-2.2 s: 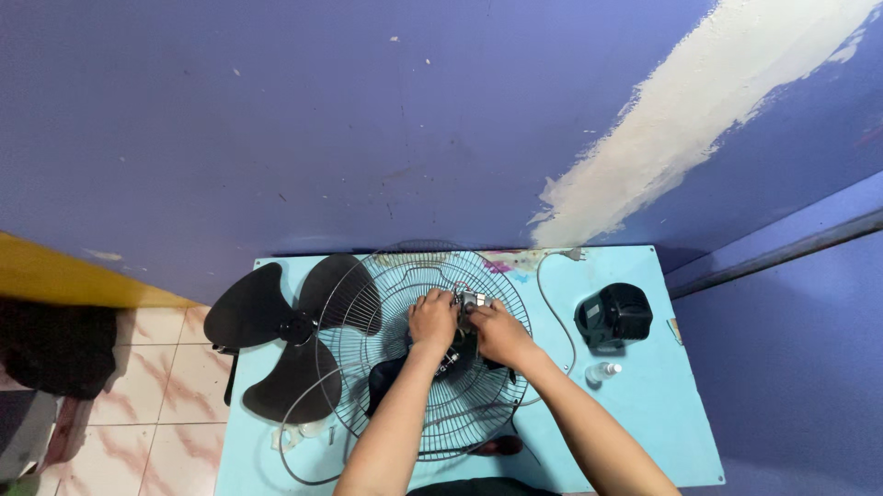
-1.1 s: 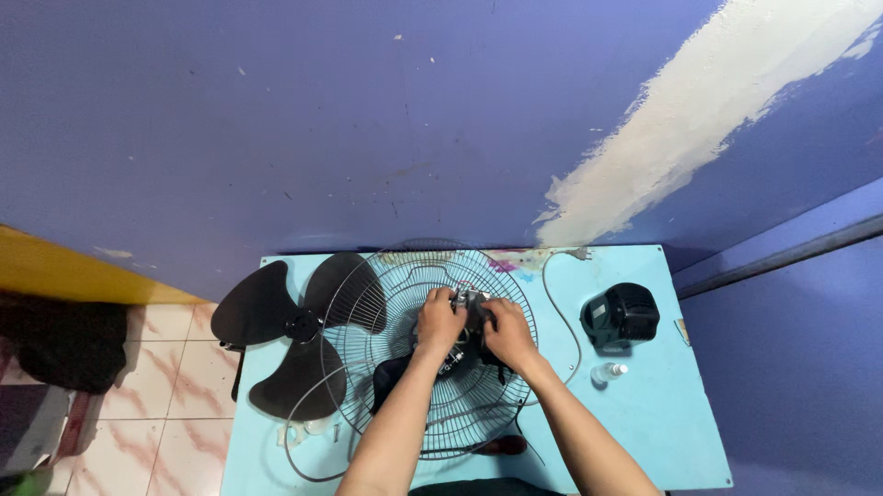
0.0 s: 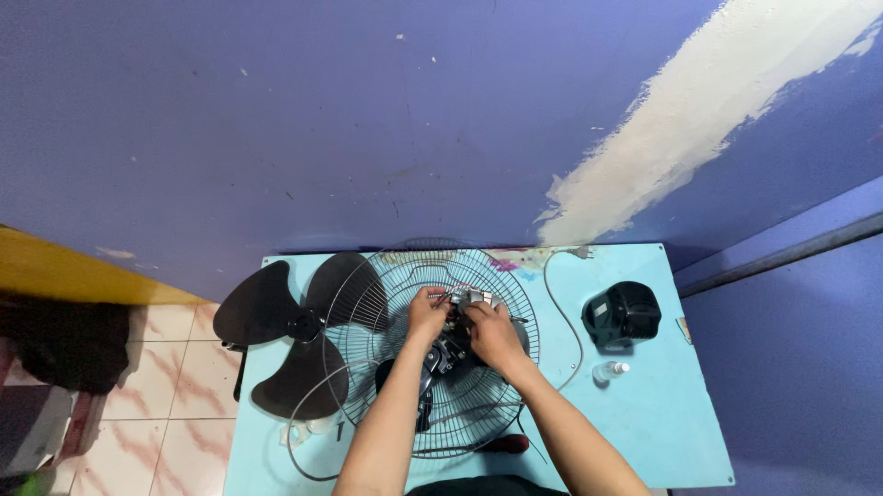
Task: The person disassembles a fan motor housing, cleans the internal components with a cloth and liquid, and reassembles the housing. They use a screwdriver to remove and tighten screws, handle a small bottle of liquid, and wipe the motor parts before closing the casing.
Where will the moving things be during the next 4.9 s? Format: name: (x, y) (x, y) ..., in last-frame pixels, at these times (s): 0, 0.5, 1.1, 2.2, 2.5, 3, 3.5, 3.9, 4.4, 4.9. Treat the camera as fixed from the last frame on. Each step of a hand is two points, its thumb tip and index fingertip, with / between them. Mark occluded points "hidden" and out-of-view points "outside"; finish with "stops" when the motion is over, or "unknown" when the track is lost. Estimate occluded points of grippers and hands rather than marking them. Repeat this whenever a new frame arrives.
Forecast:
dark gray cloth with blue trim: (486, 338) (496, 348) (483, 340) (484, 333) (493, 337) (485, 346) (511, 365) (500, 388) (492, 383) (491, 383)
right hand: (476, 328)/(465, 310) (501, 329)/(495, 312) (484, 324)/(479, 304) (469, 319)/(460, 304) (466, 328)/(456, 313) (482, 324)/(472, 316) (509, 339)/(512, 347) (483, 369)/(485, 370) (505, 359)/(509, 364) (503, 360)/(507, 365)

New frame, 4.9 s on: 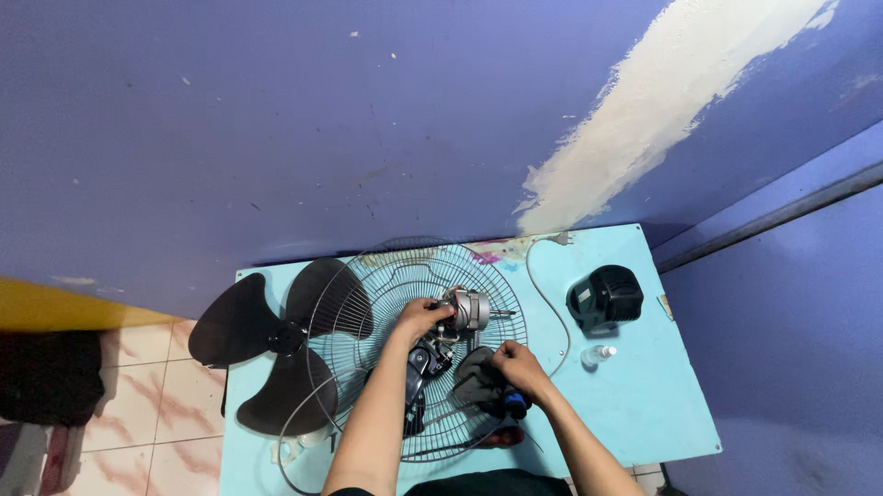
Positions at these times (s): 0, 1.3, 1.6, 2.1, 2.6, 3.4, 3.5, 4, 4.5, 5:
metal fan motor with black mount: (466, 310) (473, 315) (471, 319) (465, 317) (468, 316) (446, 305) (444, 302) (459, 315) stops
dark gray cloth with blue trim: (486, 383) (484, 381) (488, 386) (492, 388) (494, 389) (497, 388) (498, 385) (497, 385) (513, 382) (496, 355)
left hand: (452, 311)/(440, 305) (477, 330)/(452, 306) (470, 331)/(449, 311) (453, 317)/(443, 322) (459, 307)/(446, 323) (441, 310)/(425, 310) (446, 310)/(423, 305) (470, 331)/(438, 317) (480, 336)/(444, 323) (479, 344)/(446, 315)
right hand: (496, 358)/(500, 363) (503, 353)/(506, 359) (506, 355)/(514, 354) (518, 347)/(522, 350) (517, 347)/(522, 350) (514, 345)/(522, 349) (517, 346)/(523, 350) (519, 345)/(523, 348) (529, 354)/(531, 355) (481, 330)/(474, 312)

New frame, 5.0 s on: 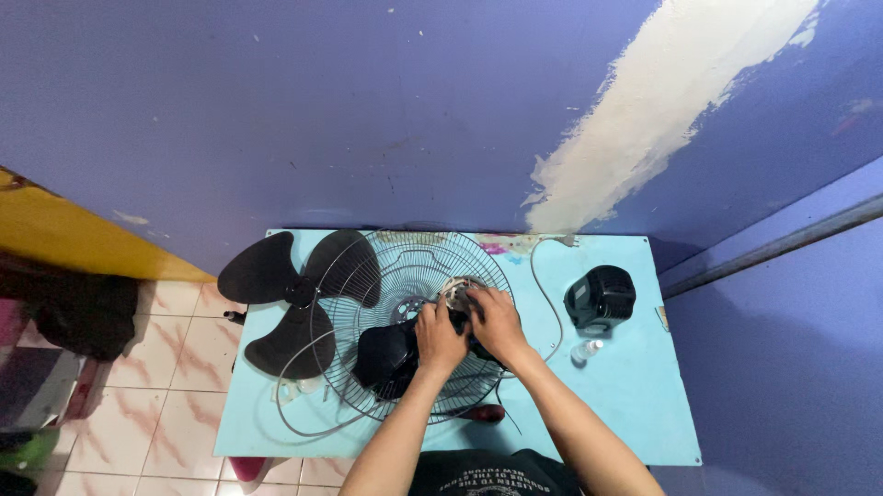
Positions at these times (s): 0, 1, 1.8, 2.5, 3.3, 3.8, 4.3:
dark gray cloth with blue trim: (484, 335) (493, 324) (477, 346) (474, 349) (478, 342) (469, 353) (468, 352)
left hand: (471, 324)/(443, 294) (460, 323)/(453, 300) (461, 329)/(455, 307) (453, 325)/(450, 308) (445, 322)/(440, 299) (458, 329)/(449, 304) (453, 328)/(451, 304)
right hand: (474, 310)/(469, 292) (472, 316)/(458, 303) (470, 320)/(470, 312) (462, 327)/(456, 316) (448, 318)/(450, 307) (475, 323)/(471, 309) (467, 324)/(463, 312)

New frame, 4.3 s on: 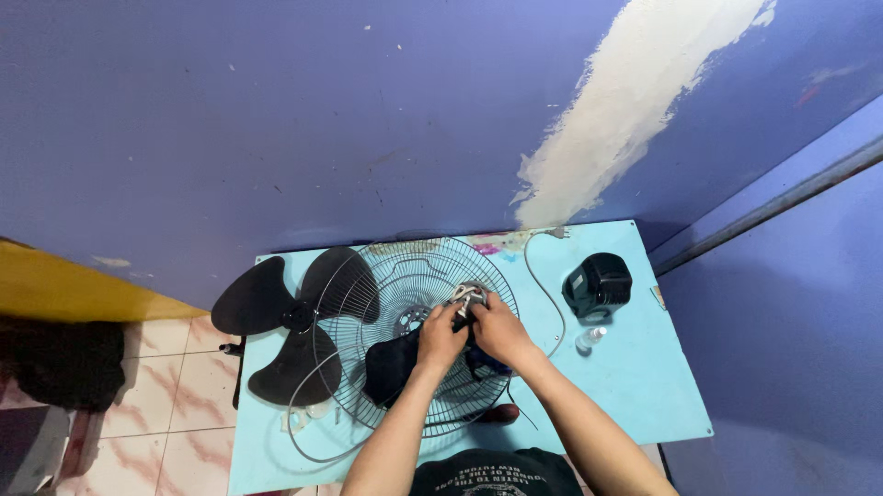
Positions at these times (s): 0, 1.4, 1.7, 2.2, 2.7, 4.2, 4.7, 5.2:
dark gray cloth with blue trim: (483, 350) (491, 347) (501, 337) (501, 339) (497, 341) (488, 341) stops
left hand: (465, 328)/(461, 304) (467, 328)/(458, 307) (462, 328)/(457, 304) (448, 321)/(448, 307) stops
right hand: (478, 322)/(473, 310) (476, 329)/(475, 309) (484, 343)/(470, 316) (481, 370)/(468, 347) (471, 366)/(465, 342) (467, 361)/(464, 335) (455, 359)/(452, 330) (455, 376)/(458, 343)

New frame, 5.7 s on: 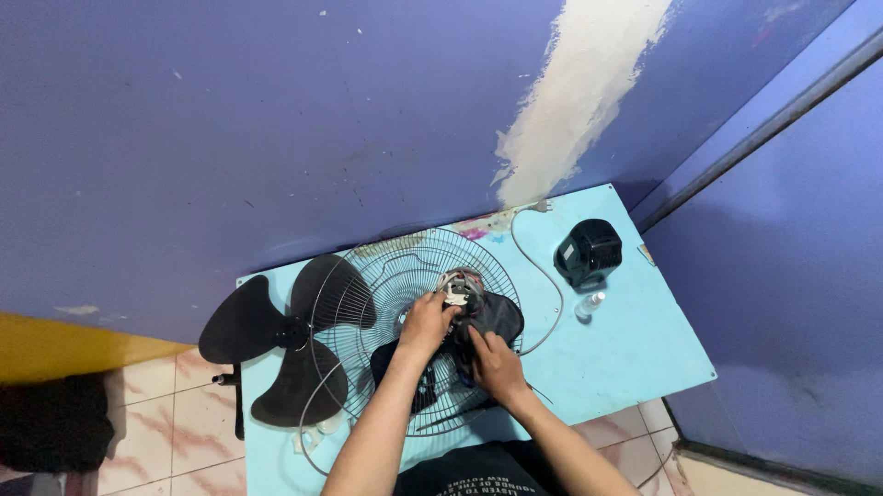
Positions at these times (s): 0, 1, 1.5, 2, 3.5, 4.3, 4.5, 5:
dark gray cloth with blue trim: (491, 321) (487, 320) (488, 321) (488, 324) (469, 347) (477, 358) (466, 354) (466, 351)
right hand: (476, 357)/(471, 326) (474, 334)/(477, 299) (473, 340)/(468, 309) (467, 362)/(453, 337) (452, 319)/(456, 301) (477, 330)/(485, 322) (468, 322)/(474, 311) (473, 315)/(472, 299)

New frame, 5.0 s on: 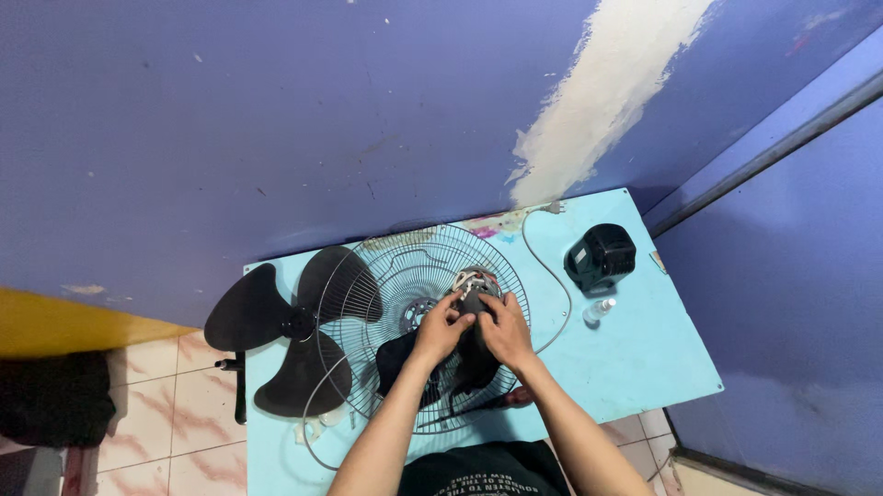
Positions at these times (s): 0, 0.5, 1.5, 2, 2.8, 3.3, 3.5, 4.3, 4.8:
left hand: (472, 318)/(460, 295) (452, 317)/(447, 305) (463, 303)/(461, 289) (456, 302)/(452, 285) (467, 310)/(471, 294) (455, 307)/(460, 292) (458, 301)/(464, 290) (455, 303)/(449, 296) (471, 323)/(466, 317)

